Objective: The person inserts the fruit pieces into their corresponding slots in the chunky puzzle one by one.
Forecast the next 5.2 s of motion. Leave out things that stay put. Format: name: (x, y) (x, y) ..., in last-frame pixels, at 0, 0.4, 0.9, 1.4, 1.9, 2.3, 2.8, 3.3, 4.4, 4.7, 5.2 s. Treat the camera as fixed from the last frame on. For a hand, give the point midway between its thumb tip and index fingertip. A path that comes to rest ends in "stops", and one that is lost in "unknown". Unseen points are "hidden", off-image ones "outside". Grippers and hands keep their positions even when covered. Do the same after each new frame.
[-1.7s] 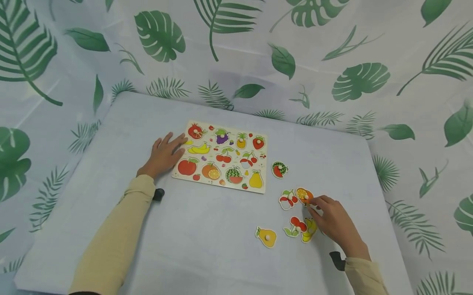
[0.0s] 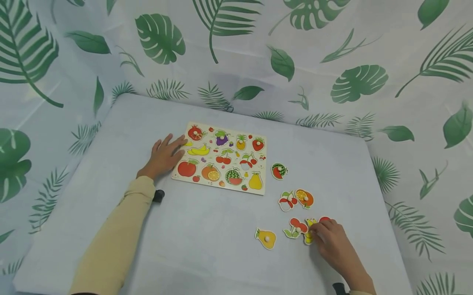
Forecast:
yellow banana puzzle piece: (310, 231) (312, 230) (312, 225) (302, 219) (288, 212) (276, 205) (266, 197) (259, 190) (238, 171) (233, 165) (221, 157)
right hand: (318, 234) (320, 231) (319, 227) (309, 220) (295, 214) (284, 206) (274, 198) (268, 191) (248, 172) (243, 166) (231, 158)

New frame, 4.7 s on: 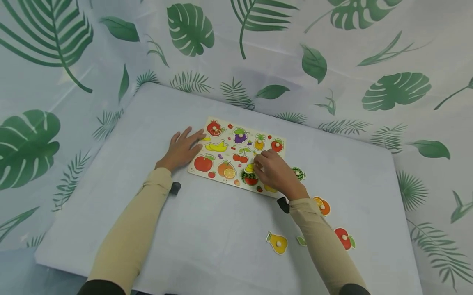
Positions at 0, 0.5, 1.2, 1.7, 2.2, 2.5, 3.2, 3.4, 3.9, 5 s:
yellow banana puzzle piece: (251, 166) (240, 155) (224, 145) (214, 145) (210, 142) (209, 143) (212, 145) (212, 145) (214, 145) (216, 144)
right hand: (261, 167) (250, 157) (236, 147) (227, 143) (223, 142) (222, 143) (221, 146) (222, 147) (226, 147) (261, 162)

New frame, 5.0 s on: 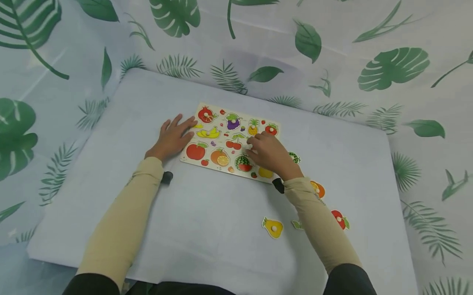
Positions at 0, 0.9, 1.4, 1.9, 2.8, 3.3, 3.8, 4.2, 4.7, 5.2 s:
red cherry puzzle piece: (297, 224) (297, 224) (297, 224) (297, 224) (304, 218) (303, 218) (302, 213) (295, 205) (283, 190) (276, 175)
right hand: (255, 150) (292, 174) (306, 189) (312, 206) (312, 223) (312, 223) (310, 218) (303, 210) (291, 196) (285, 181)

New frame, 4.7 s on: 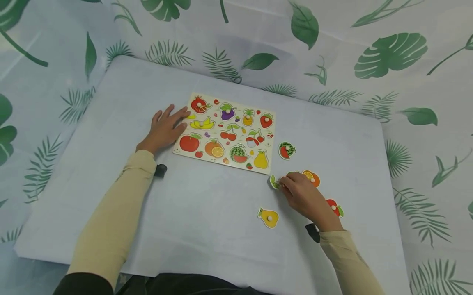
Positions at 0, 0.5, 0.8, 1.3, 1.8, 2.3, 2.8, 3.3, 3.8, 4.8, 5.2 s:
red cherry puzzle piece: (279, 183) (272, 168) (267, 157) (260, 142) (250, 138) (240, 132) (230, 130) stops
right hand: (287, 188) (281, 173) (276, 161) (267, 149) (256, 139) (248, 132) (241, 128) (236, 127) (236, 130) stops

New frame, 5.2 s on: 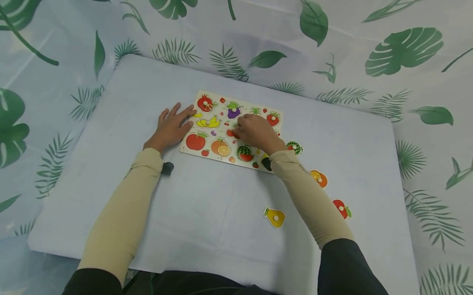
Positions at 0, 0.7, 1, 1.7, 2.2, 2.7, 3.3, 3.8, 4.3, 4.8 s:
red and white lychee puzzle piece: (296, 184) (296, 184) (296, 184) (296, 184) (296, 184) (300, 180) (299, 180) (298, 176) (291, 159) (281, 152)
right hand: (244, 132) (274, 137) (282, 143) (306, 163) (310, 175) (309, 182) (310, 180) (309, 175) (302, 159) (292, 150)

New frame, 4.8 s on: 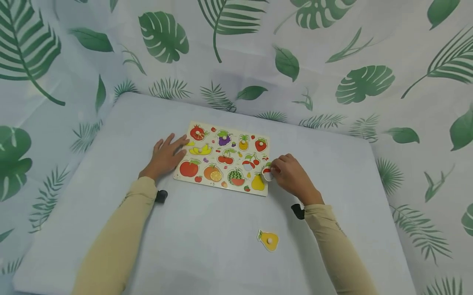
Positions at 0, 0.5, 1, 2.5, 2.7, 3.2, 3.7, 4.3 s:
red and white lychee puzzle piece: (269, 171) (257, 165) (250, 162) stops
right hand: (279, 169) (267, 164) (261, 159) (257, 162) (261, 164) (284, 174) (318, 200) (334, 220)

